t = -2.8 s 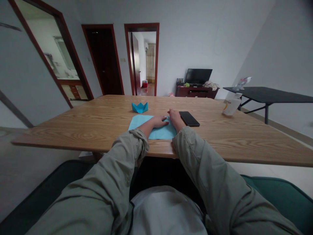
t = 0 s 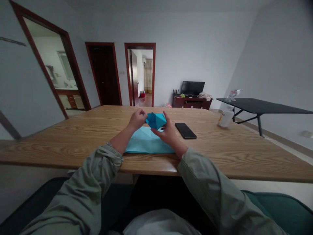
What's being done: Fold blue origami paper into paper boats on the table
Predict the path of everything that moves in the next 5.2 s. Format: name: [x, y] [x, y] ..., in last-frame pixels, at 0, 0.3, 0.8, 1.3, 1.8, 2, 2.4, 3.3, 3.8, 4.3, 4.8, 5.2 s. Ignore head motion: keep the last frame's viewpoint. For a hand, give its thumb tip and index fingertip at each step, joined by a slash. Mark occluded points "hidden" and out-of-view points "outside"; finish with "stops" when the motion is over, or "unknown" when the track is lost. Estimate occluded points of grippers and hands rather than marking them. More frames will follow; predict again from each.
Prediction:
bright blue origami paper: [156, 121] [160, 121] [160, 121] [156, 121] [156, 126] [154, 123] [159, 124] [157, 127] [157, 124] [160, 118] [163, 118] [156, 117]
left hand: [148, 115]/[145, 115] [152, 117]/[152, 118] [158, 126]/[156, 121] [155, 120]/[154, 122] [156, 123]/[156, 125] [154, 118]/[153, 122] [160, 128]/[159, 125] [154, 129]/[158, 123] [152, 123]/[154, 121] [158, 121]/[155, 114] [158, 122]/[159, 117] [150, 119]/[150, 116]
right hand: [153, 130]/[164, 112] [159, 122]/[162, 118] [163, 119]/[161, 126] [160, 123]/[161, 126] [156, 127]/[158, 124] [154, 131]/[159, 117] [159, 128]/[159, 118] [161, 129]/[159, 122] [164, 126]/[161, 120] [159, 122]/[160, 124] [163, 121]/[163, 125] [167, 121]/[165, 118]

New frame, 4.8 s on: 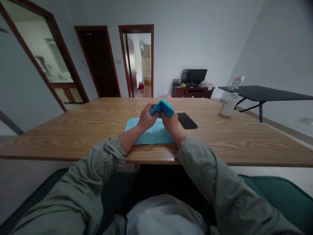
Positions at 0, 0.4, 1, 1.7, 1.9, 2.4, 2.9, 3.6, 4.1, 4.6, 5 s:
bright blue origami paper: [162, 108] [155, 108] [157, 113] [155, 113] [156, 113] [158, 109] [155, 111] [157, 113] [155, 121] [153, 117] [153, 112]
left hand: [157, 113]/[158, 107] [149, 109]/[149, 106] [154, 110]/[157, 106] [155, 115]/[154, 113] [156, 116]/[157, 113] [158, 114]/[159, 114] [156, 117]/[157, 112] [145, 111]/[149, 109] [148, 124]/[150, 120] [144, 115]/[144, 114] [143, 107]/[138, 108]
right hand: [162, 111]/[162, 115] [166, 111]/[164, 108] [156, 115]/[156, 115] [157, 117]/[160, 118] [156, 117]/[159, 116] [159, 116]/[155, 111] [159, 118]/[154, 113] [168, 116]/[165, 111] [163, 123]/[163, 121] [165, 119]/[164, 117] [166, 111]/[168, 109]

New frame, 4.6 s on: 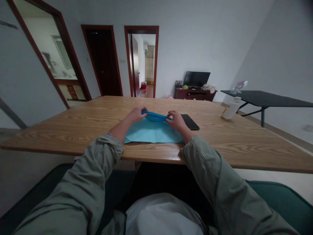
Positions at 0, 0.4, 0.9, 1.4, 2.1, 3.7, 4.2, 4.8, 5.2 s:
bright blue origami paper: [156, 117] [156, 112] [160, 109] [157, 108] [160, 106] [166, 119] [165, 113] [163, 111] [161, 111]
left hand: [147, 115]/[147, 113] [146, 106]/[142, 107] [149, 105]/[144, 106] [151, 109]/[146, 107] [151, 109]/[146, 109] [158, 112]/[155, 112] [155, 111]/[153, 108] [154, 112]/[151, 111] [158, 112]/[156, 106]
right hand: [167, 119]/[166, 117] [169, 112]/[171, 110] [170, 111]/[169, 112] [168, 112]/[165, 112] [165, 111]/[166, 111] unknown

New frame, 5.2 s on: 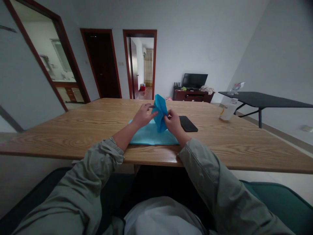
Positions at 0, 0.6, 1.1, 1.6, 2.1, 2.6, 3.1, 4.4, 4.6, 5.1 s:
bright blue origami paper: [160, 113] [157, 107] [151, 110] [151, 126] [151, 130] [151, 132] [155, 132] stops
left hand: [157, 114]/[154, 108] [138, 104]/[138, 104] [130, 105]/[129, 107] [136, 125]/[135, 117] [131, 134]/[128, 120] [128, 141]/[132, 134] [173, 117]/[172, 105] [140, 131]/[136, 124] [141, 130]/[133, 123] [152, 123]/[147, 117]
right hand: [164, 116]/[166, 117] [177, 109]/[179, 109] [167, 117]/[167, 117] [170, 127]/[171, 123] [173, 131]/[175, 123] [173, 134]/[173, 131] [174, 134]/[172, 132] [136, 124]/[141, 122] [141, 125]/[146, 121] [151, 125]/[157, 120]

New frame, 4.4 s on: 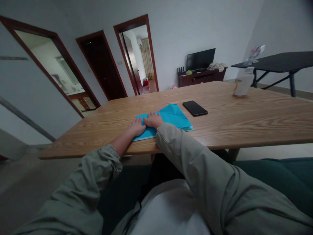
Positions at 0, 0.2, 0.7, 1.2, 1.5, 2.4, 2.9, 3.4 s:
left hand: [146, 127]/[141, 120] [146, 125]/[139, 121] [156, 117]/[151, 112] [163, 113]/[161, 112] [162, 117]/[160, 113] [160, 116]/[161, 112] unknown
right hand: [141, 121]/[146, 118] [146, 121]/[151, 116] [155, 119]/[161, 113] [162, 116]/[161, 114] [181, 105]/[180, 103] [176, 107]/[174, 106] [173, 113]/[173, 108] [174, 112]/[173, 109]

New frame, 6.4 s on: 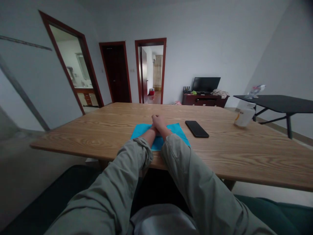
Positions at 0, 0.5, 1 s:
right hand: [154, 116]/[152, 119] [165, 115]/[161, 116] [163, 123]/[162, 125]

